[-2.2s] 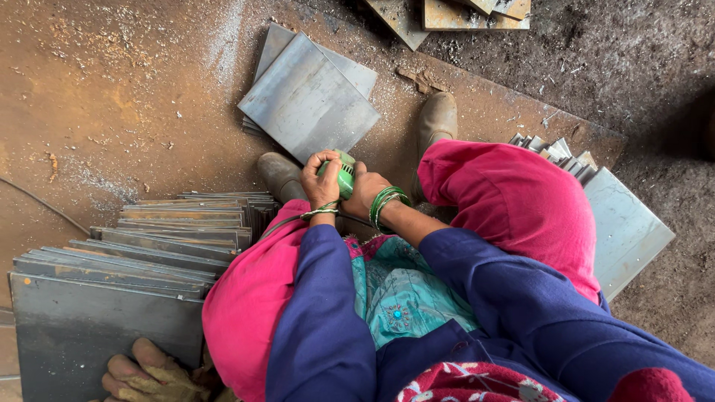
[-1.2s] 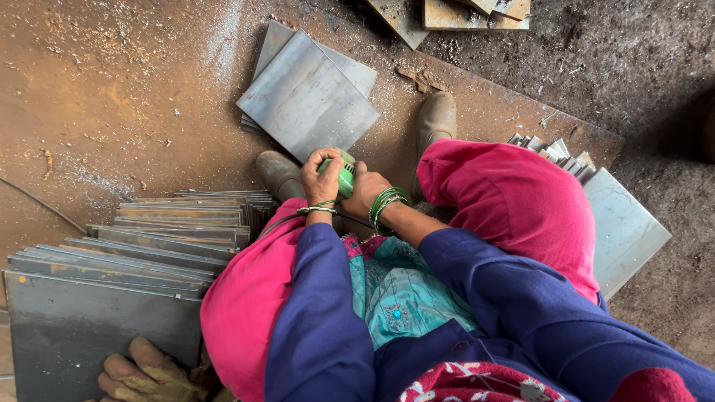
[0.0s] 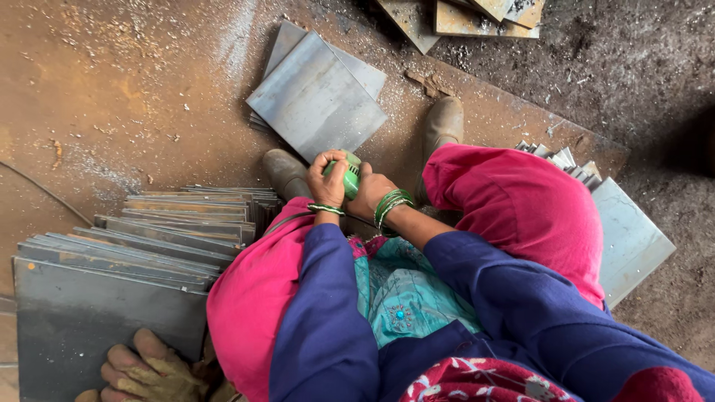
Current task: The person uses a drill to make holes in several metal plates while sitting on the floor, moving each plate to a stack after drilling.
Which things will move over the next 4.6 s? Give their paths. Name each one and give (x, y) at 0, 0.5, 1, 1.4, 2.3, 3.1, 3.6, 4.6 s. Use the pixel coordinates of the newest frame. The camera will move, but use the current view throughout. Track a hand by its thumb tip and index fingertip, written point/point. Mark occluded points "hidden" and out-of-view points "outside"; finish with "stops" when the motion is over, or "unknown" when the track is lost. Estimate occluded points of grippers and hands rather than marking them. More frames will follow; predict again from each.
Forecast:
green electric drill: (351, 178) (350, 178) (349, 178) (349, 178) (348, 179) (350, 178) (337, 167) (343, 164)

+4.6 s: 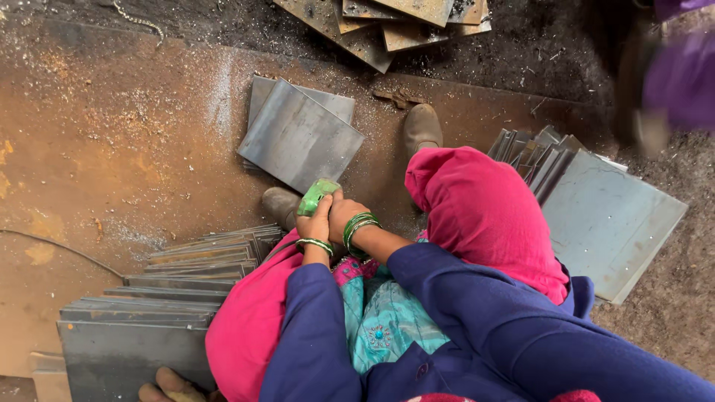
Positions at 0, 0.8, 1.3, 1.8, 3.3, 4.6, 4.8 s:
green electric drill: (317, 198) (322, 196) (319, 195) (320, 194) (336, 212) (334, 181) (336, 179)
left hand: (328, 196)/(322, 193) (334, 195)/(322, 194) (332, 194)/(322, 193) (334, 192)/(322, 192) (328, 203)/(323, 192) (348, 164)/(347, 157) (348, 163)/(347, 155)
right hand: (323, 225)/(342, 194) (328, 223)/(346, 196) (325, 223)/(344, 195) (328, 222)/(345, 193) (345, 239)/(345, 224) (377, 194)/(375, 174) (379, 191)/(376, 171)

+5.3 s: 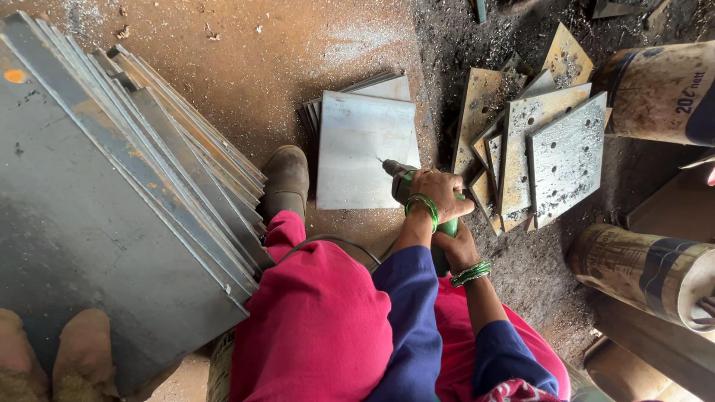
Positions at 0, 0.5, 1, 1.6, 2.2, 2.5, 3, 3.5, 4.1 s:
green electric drill: (410, 186) (407, 186) (409, 185) (421, 204) (410, 189) (403, 183) (405, 183) stops
left hand: (466, 206)/(459, 196) (465, 207)/(457, 196) (461, 202)/(452, 193) (437, 186)/(430, 180) (419, 171)/(419, 166) (415, 163)/(411, 157) (411, 164)/(411, 159) stops
right hand: (432, 236)/(433, 217) (430, 236)/(432, 218) (430, 232)/(430, 215) (403, 218)/(418, 210) (406, 211)/(422, 197) (402, 205)/(420, 193) (406, 207)/(422, 195) stops

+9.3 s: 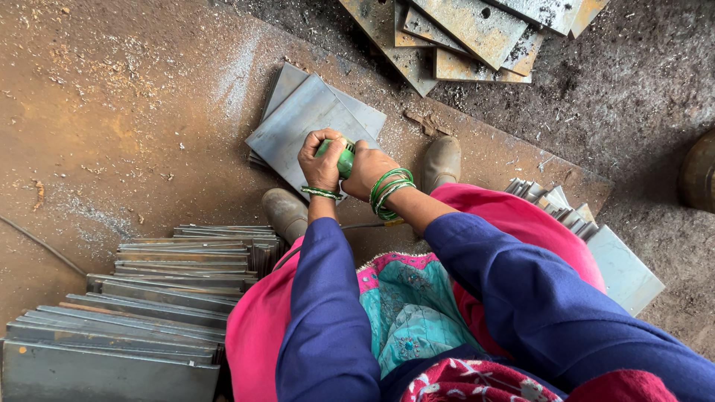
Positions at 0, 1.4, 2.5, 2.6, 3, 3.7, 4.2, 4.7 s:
green electric drill: (345, 160) (346, 159) (354, 158) (354, 158) (357, 155) (358, 151) (360, 147) (346, 155)
left hand: (342, 141)/(336, 139) (344, 140)/(337, 139) (351, 139)/(346, 141) (351, 140)/(346, 141) (352, 136)/(347, 137) (355, 133)/(351, 131) (359, 128)/(354, 126) (373, 119)/(365, 120)
right hand: (346, 182)/(363, 154) (348, 183)/(366, 153) (350, 185)/(371, 154) (351, 186)/(371, 154) (350, 185)/(371, 154) (350, 183)/(365, 160) (357, 177)/(367, 160) (375, 162)/(383, 154)

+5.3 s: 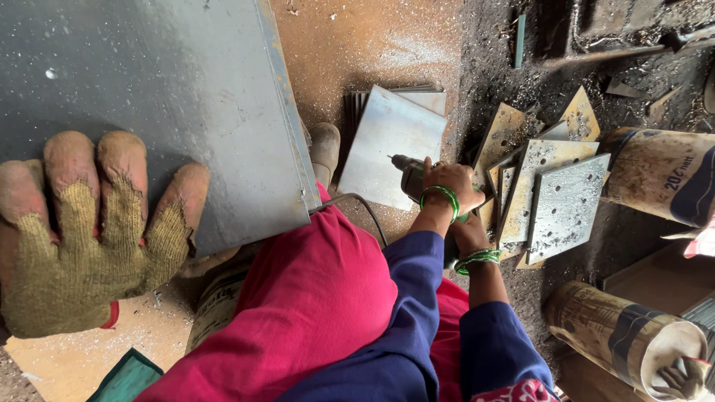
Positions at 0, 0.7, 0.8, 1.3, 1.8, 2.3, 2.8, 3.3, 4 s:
green electric drill: (422, 182) (413, 182) (412, 183) (412, 181) (423, 195) (395, 182) (396, 172) (400, 168) (404, 161)
left hand: (479, 195)/(467, 180) (469, 193)/(456, 178) (468, 193)/(455, 179) (466, 193)/(454, 179) (450, 187)/(441, 179) (411, 169)/(410, 164) (404, 155)/(407, 151) (400, 151)/(404, 146) (387, 135)/(391, 133)
right hand: (445, 218)/(443, 217) (435, 217)/(434, 212) (434, 217)/(433, 212) (433, 219)/(432, 215) (411, 213)/(420, 199) (383, 196)/(407, 185) (388, 191)/(408, 185) (391, 190)/(412, 183) (399, 192)/(426, 180)

